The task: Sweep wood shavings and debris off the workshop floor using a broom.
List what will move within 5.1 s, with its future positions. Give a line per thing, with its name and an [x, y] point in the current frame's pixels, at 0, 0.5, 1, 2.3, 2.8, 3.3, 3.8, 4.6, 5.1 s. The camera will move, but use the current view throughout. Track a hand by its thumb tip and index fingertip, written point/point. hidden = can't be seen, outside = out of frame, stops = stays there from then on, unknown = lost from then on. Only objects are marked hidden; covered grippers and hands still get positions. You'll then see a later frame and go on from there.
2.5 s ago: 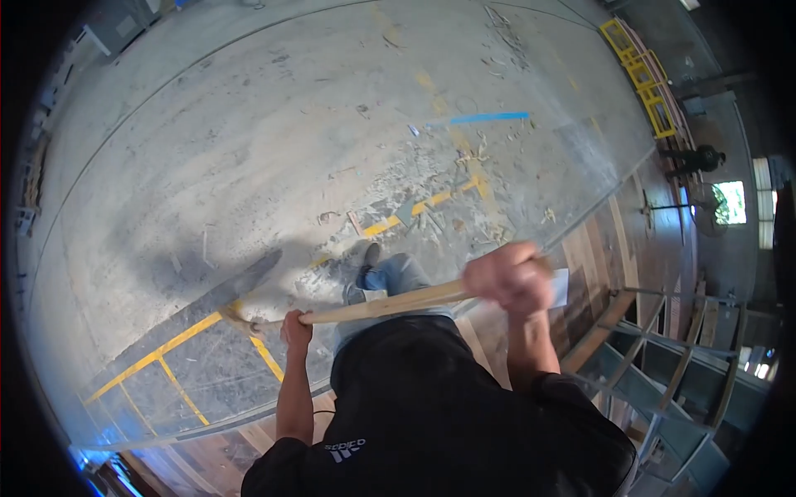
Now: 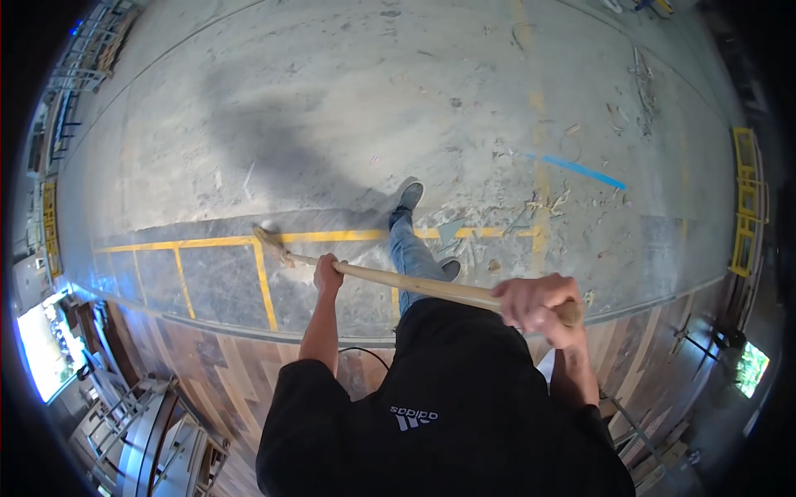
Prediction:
wooden-handled broom: [386, 278] [534, 135] [396, 136] [386, 92] [533, 19] [509, 5] outside outside [366, 36]
left hand: [348, 258]/[339, 254] [523, 150]/[519, 142] [349, 161]/[339, 158] [339, 140]/[336, 133] [511, 63]/[511, 57] [442, 46]/[432, 41] [465, 47]/[463, 44] unknown

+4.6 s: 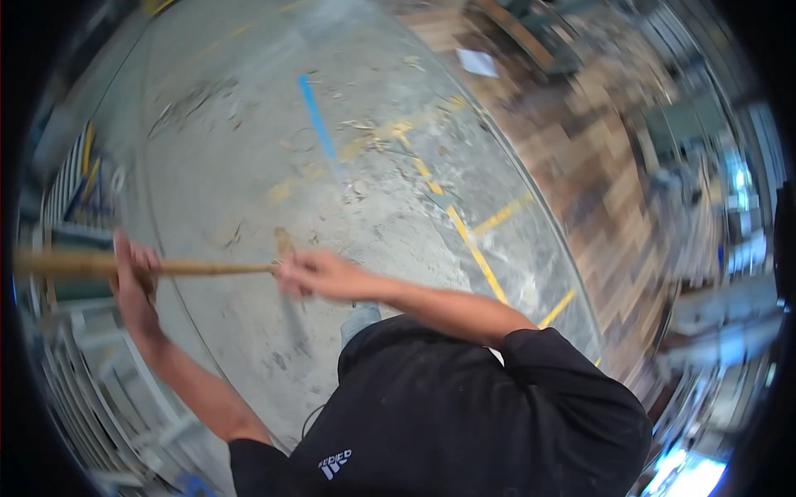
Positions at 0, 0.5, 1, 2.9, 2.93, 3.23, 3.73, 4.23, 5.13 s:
wooden-handled broom: [205, 267] [512, 299] [552, 303] [481, 235] [476, 238] [399, 218] [357, 132] [466, 143] [485, 88]
left hand: [122, 243]/[136, 266] [542, 308]/[514, 322] [600, 268]/[578, 273] [507, 229]/[506, 241] [506, 218]/[506, 229] [420, 210]/[422, 223] outside/[288, 69] [483, 106]/[484, 106] [493, 56]/[495, 59]
right hand: [282, 270]/[279, 277] [523, 282]/[494, 286] [568, 319]/[565, 319] [489, 216]/[486, 222] [492, 213]/[490, 218] [393, 202]/[393, 207] [329, 162]/[325, 176] [466, 146]/[466, 147] [489, 95]/[488, 99]

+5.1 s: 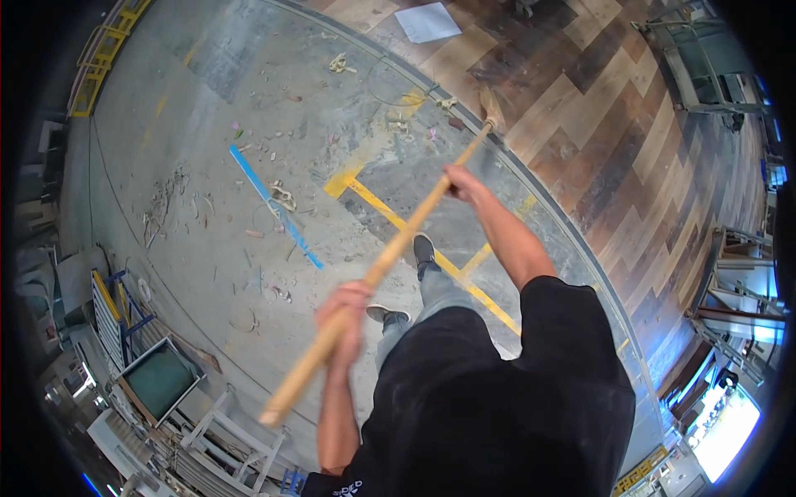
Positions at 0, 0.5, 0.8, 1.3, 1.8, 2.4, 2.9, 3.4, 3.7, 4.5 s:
wooden-handled broom: [400, 242] [288, 326] [314, 266] [265, 211] [227, 157] [186, 121] [253, 57] [204, 49] [189, 78] [187, 53]
left hand: [360, 299]/[364, 304] outside [218, 443]/[233, 437] [191, 283]/[199, 302] [116, 266]/[129, 277] [81, 142]/[91, 161] [186, 69]/[191, 76] [98, 90]/[103, 99] [135, 66]/[139, 68] [133, 58]/[136, 58]
right hand: [441, 165]/[439, 173] [283, 293]/[288, 301] [344, 205]/[342, 218] [293, 179]/[297, 182] [275, 124]/[277, 136] [212, 143]/[216, 148] [285, 56]/[288, 59] [236, 56]/[238, 63] [221, 86]/[223, 86] [219, 55]/[222, 57]

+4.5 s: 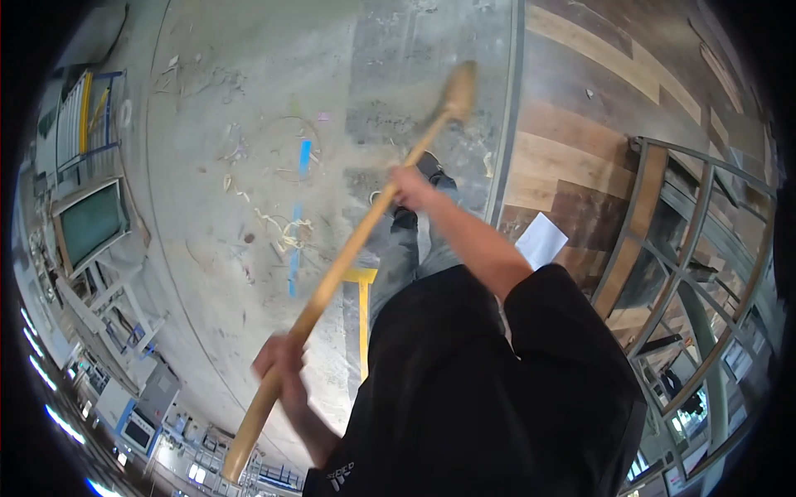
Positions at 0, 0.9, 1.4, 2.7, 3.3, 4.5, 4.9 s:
wooden-handled broom: [354, 246] [299, 259] [356, 255] [387, 232] [352, 335] [375, 126] [235, 45]
left hand: [289, 357]/[297, 367] outside [281, 416]/[296, 427] [295, 432]/[311, 435] [380, 442]/[392, 437] [428, 143]/[430, 150] [297, 60]/[296, 65]
right hand: [385, 171]/[385, 180] [301, 205]/[304, 211] [372, 194]/[373, 198] [398, 171]/[404, 177] [292, 226]/[301, 228] [94, 90]/[129, 67] unknown

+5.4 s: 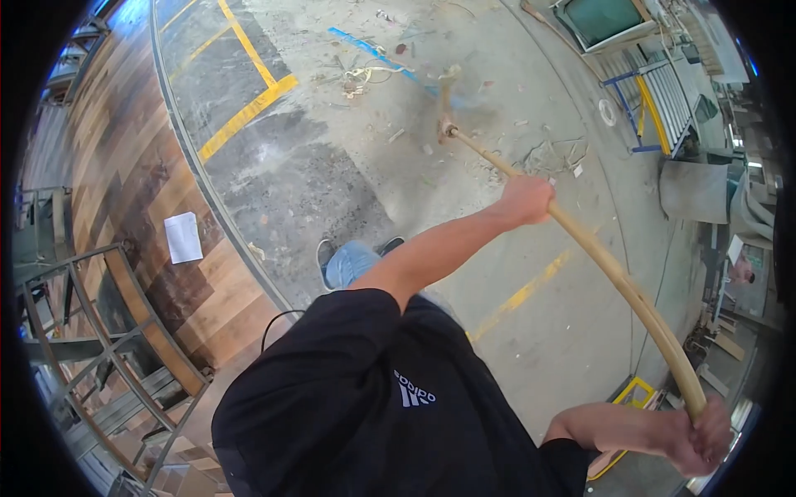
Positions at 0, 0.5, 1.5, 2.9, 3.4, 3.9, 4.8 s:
wooden-handled broom: [566, 221] [404, 183] [465, 78] [348, 76] outside outside outside
left hand: [545, 209]/[541, 206] [347, 185]/[341, 186] [443, 132]/[440, 130] [315, 119]/[313, 111] [478, 56]/[474, 52] [361, 47]/[358, 43] [415, 10]/[405, 10]
right hand: [719, 448]/[700, 453] [637, 208]/[620, 221] unknown

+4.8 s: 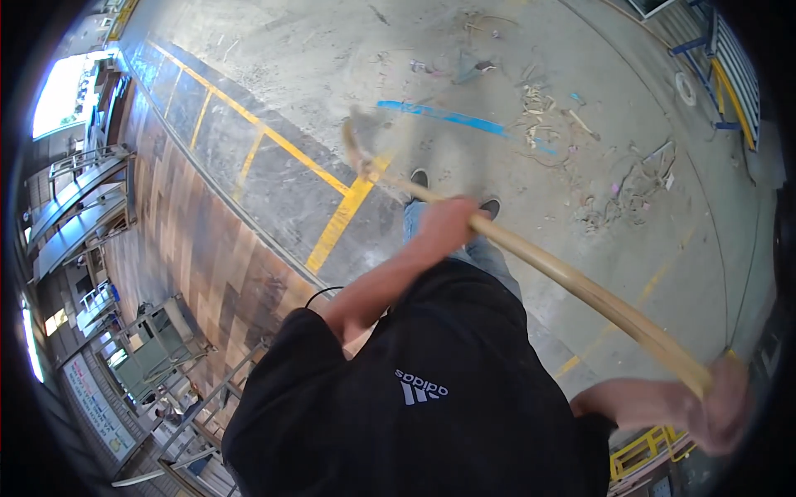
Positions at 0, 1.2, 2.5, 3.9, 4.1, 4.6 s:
wooden-handled broom: [504, 239] [302, 138] [320, 97] [481, 108] [581, 93] [458, 43]
left hand: [476, 219]/[464, 220] [325, 144]/[321, 144] [339, 109]/[336, 104] [460, 137]/[457, 131] [568, 115]/[563, 110] [411, 74]/[405, 69]
right hand: [684, 431]/[687, 405] [326, 115]/[357, 144] [323, 55]/[436, 116] unknown

